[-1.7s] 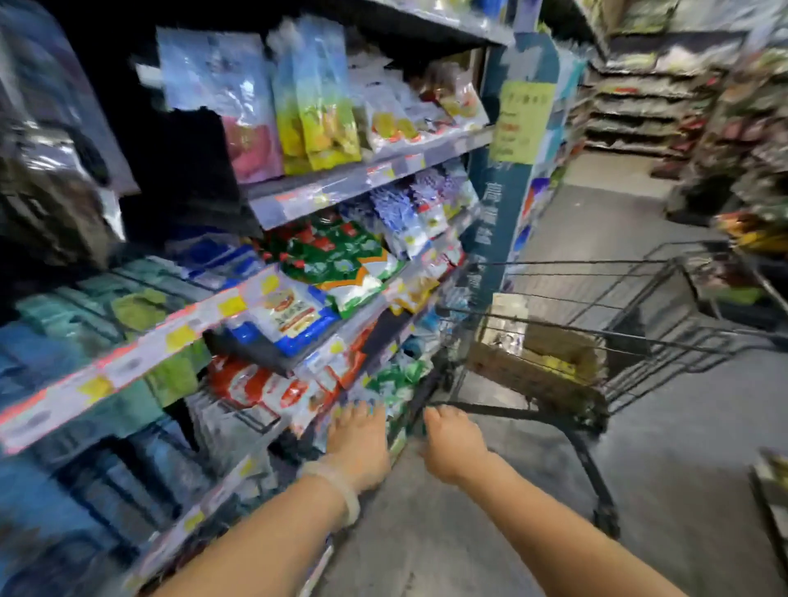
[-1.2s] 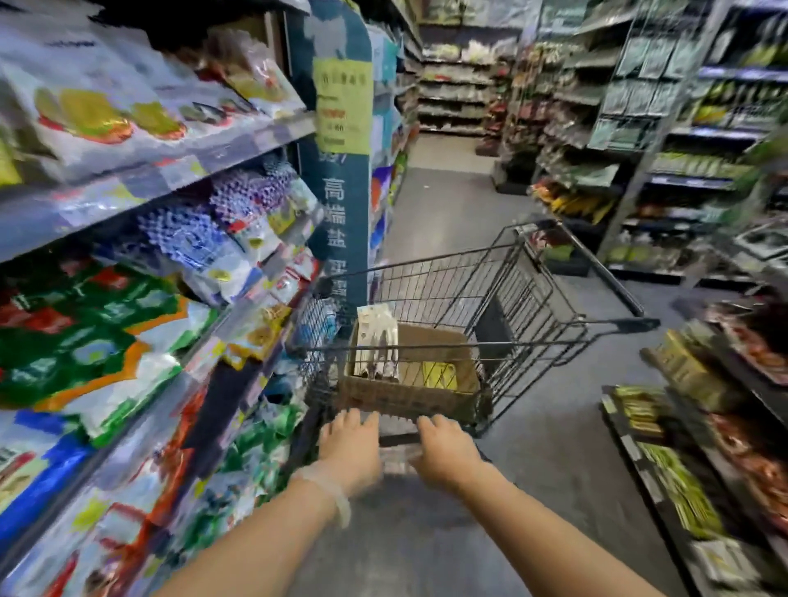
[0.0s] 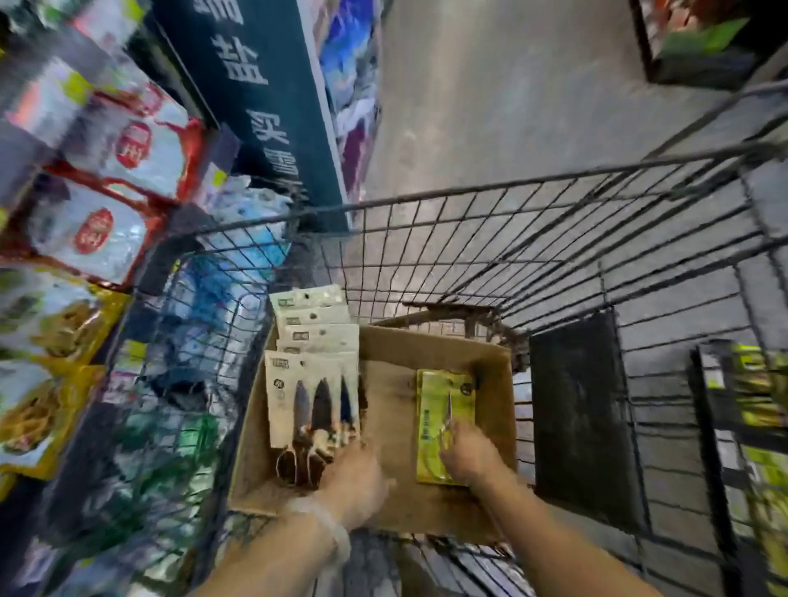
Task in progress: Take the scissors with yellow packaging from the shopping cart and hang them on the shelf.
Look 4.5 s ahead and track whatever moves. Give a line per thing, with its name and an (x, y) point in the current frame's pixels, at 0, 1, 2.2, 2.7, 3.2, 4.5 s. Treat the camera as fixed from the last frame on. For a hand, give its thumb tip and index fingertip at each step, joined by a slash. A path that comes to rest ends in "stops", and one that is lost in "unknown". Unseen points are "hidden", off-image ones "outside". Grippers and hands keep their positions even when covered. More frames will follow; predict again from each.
scissors in yellow packaging: (437, 427) (427, 439) (397, 450) (287, 401) hidden hidden
scissors in yellow packaging: hidden (456, 411) (444, 426) (349, 358) hidden hidden
left hand: (394, 471)/(374, 433) (402, 454)/(384, 435) (386, 458)/(371, 440) (280, 441)/(259, 430) unknown
right hand: (441, 449)/(447, 431) (427, 437)/(438, 425) (442, 433)/(445, 425) (356, 383)/(358, 372) outside unknown

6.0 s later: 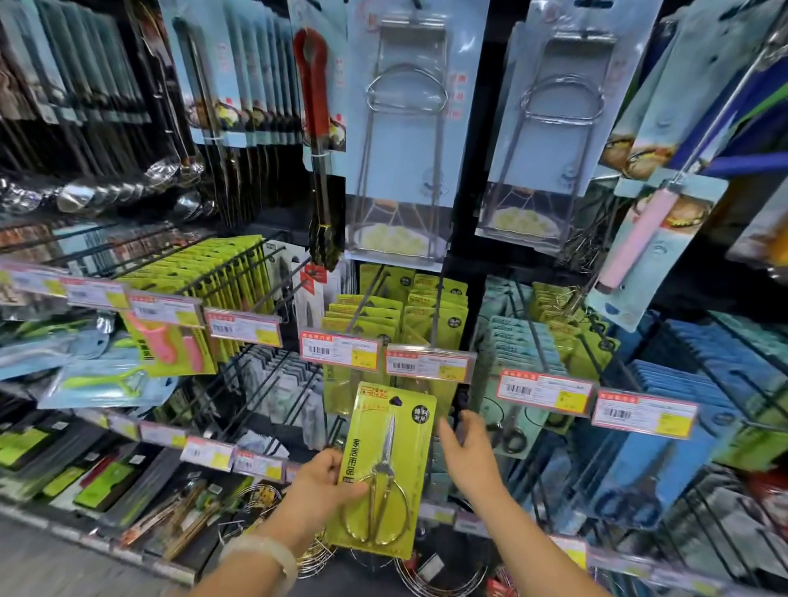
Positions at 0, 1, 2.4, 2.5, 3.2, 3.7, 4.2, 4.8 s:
scissors in yellow packaging: (384, 469) (418, 420) hidden hidden hidden hidden hidden hidden
left hand: (366, 492)/(360, 473) (407, 431)/(398, 415) outside outside outside outside outside outside
right hand: (440, 415)/(454, 409) (440, 410)/(438, 410) outside outside unknown

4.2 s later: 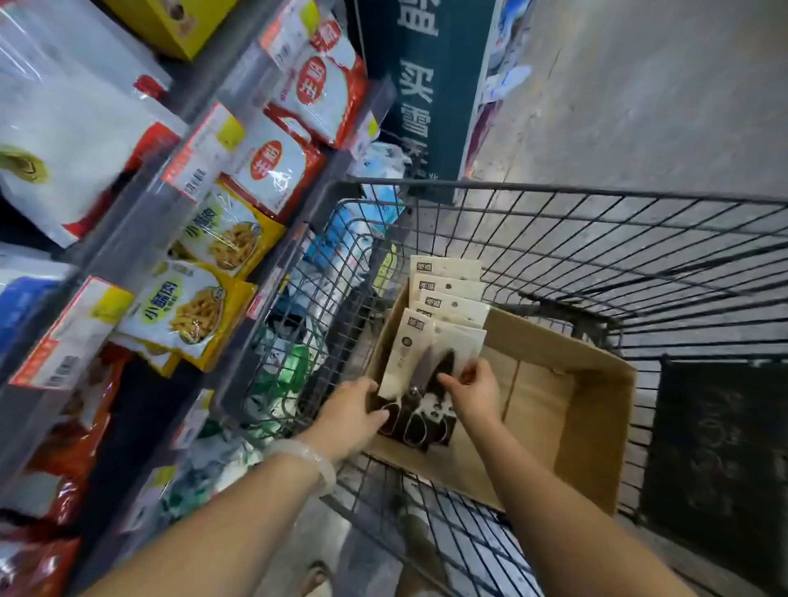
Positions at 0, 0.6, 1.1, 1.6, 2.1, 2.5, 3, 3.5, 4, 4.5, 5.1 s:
scissors in beige packaging: (426, 377) (399, 344) (364, 364) (347, 348) (151, 464) outside hidden hidden hidden hidden hidden
scissors in beige packaging: hidden (459, 383) (449, 384) (451, 356) (227, 490) hidden hidden hidden hidden hidden hidden
left hand: (388, 405)/(375, 377) (393, 371)/(377, 352) (367, 384)/(347, 374) (354, 365)/(337, 354) (145, 521)/(129, 492) outside unknown
right hand: (440, 374)/(457, 368) (451, 303)/(451, 309) (449, 398)/(465, 389) (475, 339)/(462, 341) (298, 389)/(280, 371) outside unknown

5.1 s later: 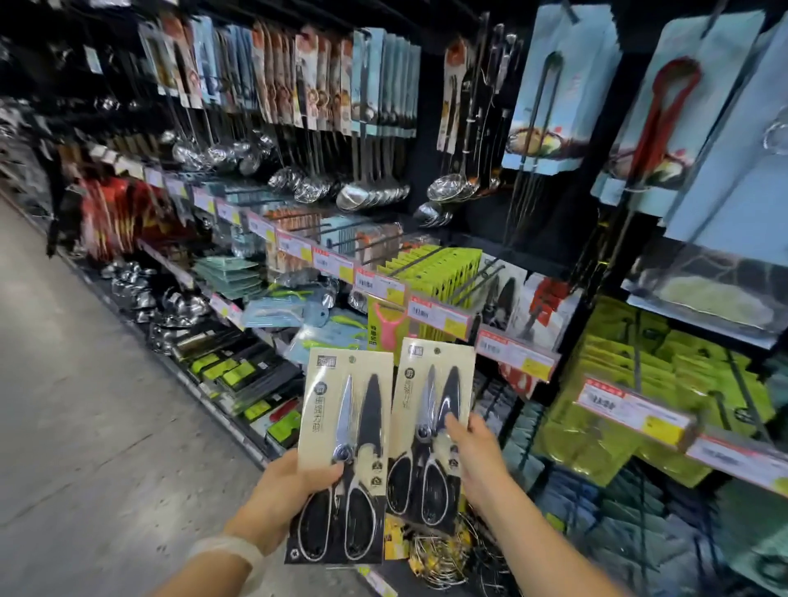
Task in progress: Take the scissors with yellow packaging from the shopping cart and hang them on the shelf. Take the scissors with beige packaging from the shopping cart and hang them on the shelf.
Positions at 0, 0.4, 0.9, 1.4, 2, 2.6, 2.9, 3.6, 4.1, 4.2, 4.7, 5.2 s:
scissors in beige packaging: (342, 455) (365, 416) (375, 402) (394, 411) (422, 382) (437, 372) (456, 326) hidden hidden hidden hidden hidden
scissors in beige packaging: (428, 433) (437, 383) (448, 368) (453, 293) (453, 293) (453, 293) hidden hidden hidden hidden hidden hidden
left hand: (348, 472)/(342, 463) (370, 429)/(363, 420) (378, 412)/(372, 400) (392, 424)/(386, 412) (414, 395)/(410, 387) (414, 385)/(407, 376) (442, 439)/(443, 414) outside unknown
right hand: (443, 412)/(442, 412) (451, 365)/(466, 364) (457, 361)/(456, 371) (410, 414)/(414, 403) (437, 383)/(439, 374) (449, 377)/(467, 382) (459, 434)/(480, 432) outside unknown

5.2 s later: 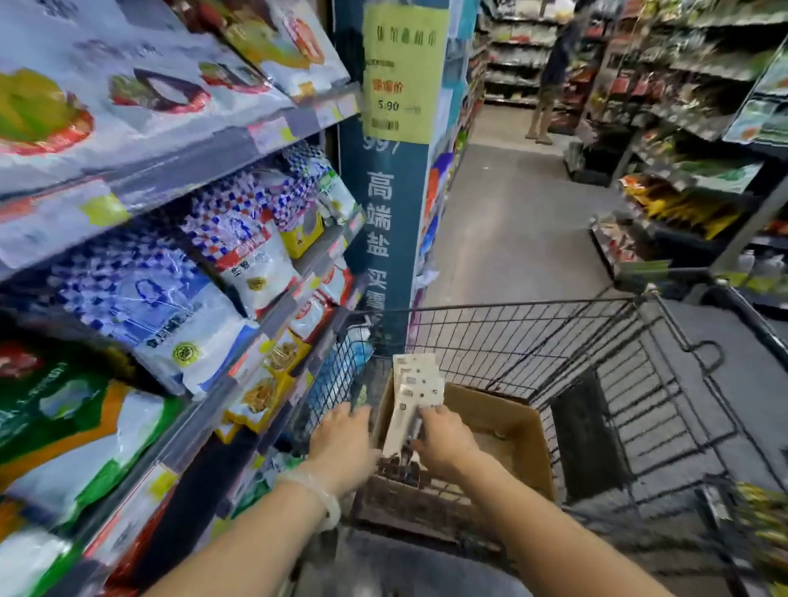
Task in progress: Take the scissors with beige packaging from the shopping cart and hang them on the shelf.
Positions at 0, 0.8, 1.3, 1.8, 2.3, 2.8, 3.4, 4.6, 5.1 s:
scissors in beige packaging: (411, 418) (411, 434) (412, 374) (377, 404) (378, 370) (329, 358) outside hidden hidden
scissors in beige packaging: hidden (426, 395) (426, 395) (429, 448) (433, 408) (386, 350) outside hidden hidden
left hand: (383, 443)/(367, 398) (393, 417)/(384, 402) (409, 392)/(392, 382) (378, 414)/(364, 412) (382, 380)/(365, 380) (336, 374)/(327, 374) outside unknown
right hand: (411, 439)/(416, 411) (416, 432)/(428, 434) (427, 364)/(423, 364) (420, 456)/(438, 451) (443, 404)/(441, 401) (398, 351)/(390, 346) outside unknown

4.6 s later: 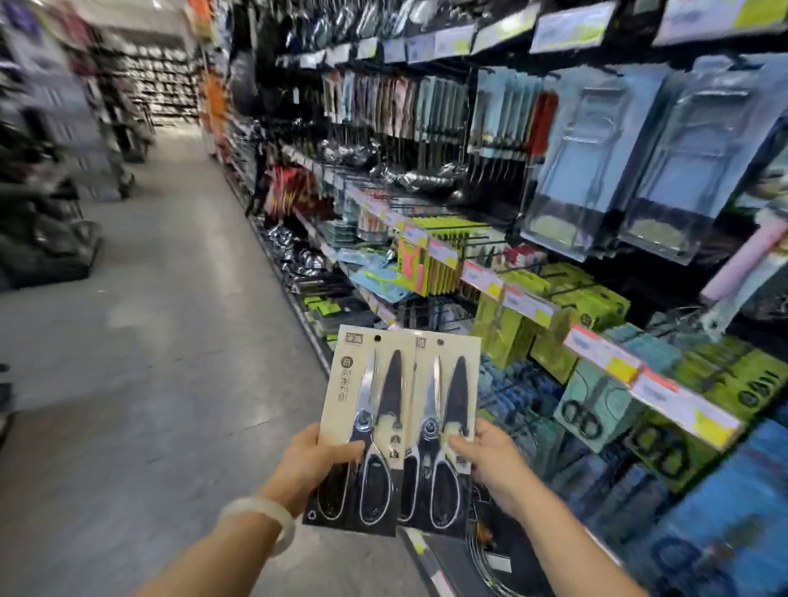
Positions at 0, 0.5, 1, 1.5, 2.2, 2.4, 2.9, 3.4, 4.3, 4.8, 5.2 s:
scissors in beige packaging: (364, 428) (311, 323) (333, 303) (355, 279) (372, 279) (382, 291) (408, 281) (429, 272) hidden hidden hidden
scissors in beige packaging: (437, 432) (365, 340) (377, 318) (409, 285) (436, 268) (436, 268) hidden hidden hidden hidden hidden
left hand: (368, 451)/(359, 438) (307, 333)/(306, 327) (329, 308)/(327, 306) (350, 281)/(350, 279) (363, 280)/(366, 275) (372, 289)/(375, 286) (396, 281)/(397, 280) (401, 299)/(403, 294) (516, 500)/(565, 504) outside unknown
right hand: (451, 443)/(450, 429) (369, 343)/(372, 336) (379, 315)/(384, 313) (408, 286)/(415, 285) (424, 287)/(423, 302) (390, 283)/(397, 291) (411, 278)/(415, 271) (417, 289)/(432, 297) (523, 579)/outside outside unknown

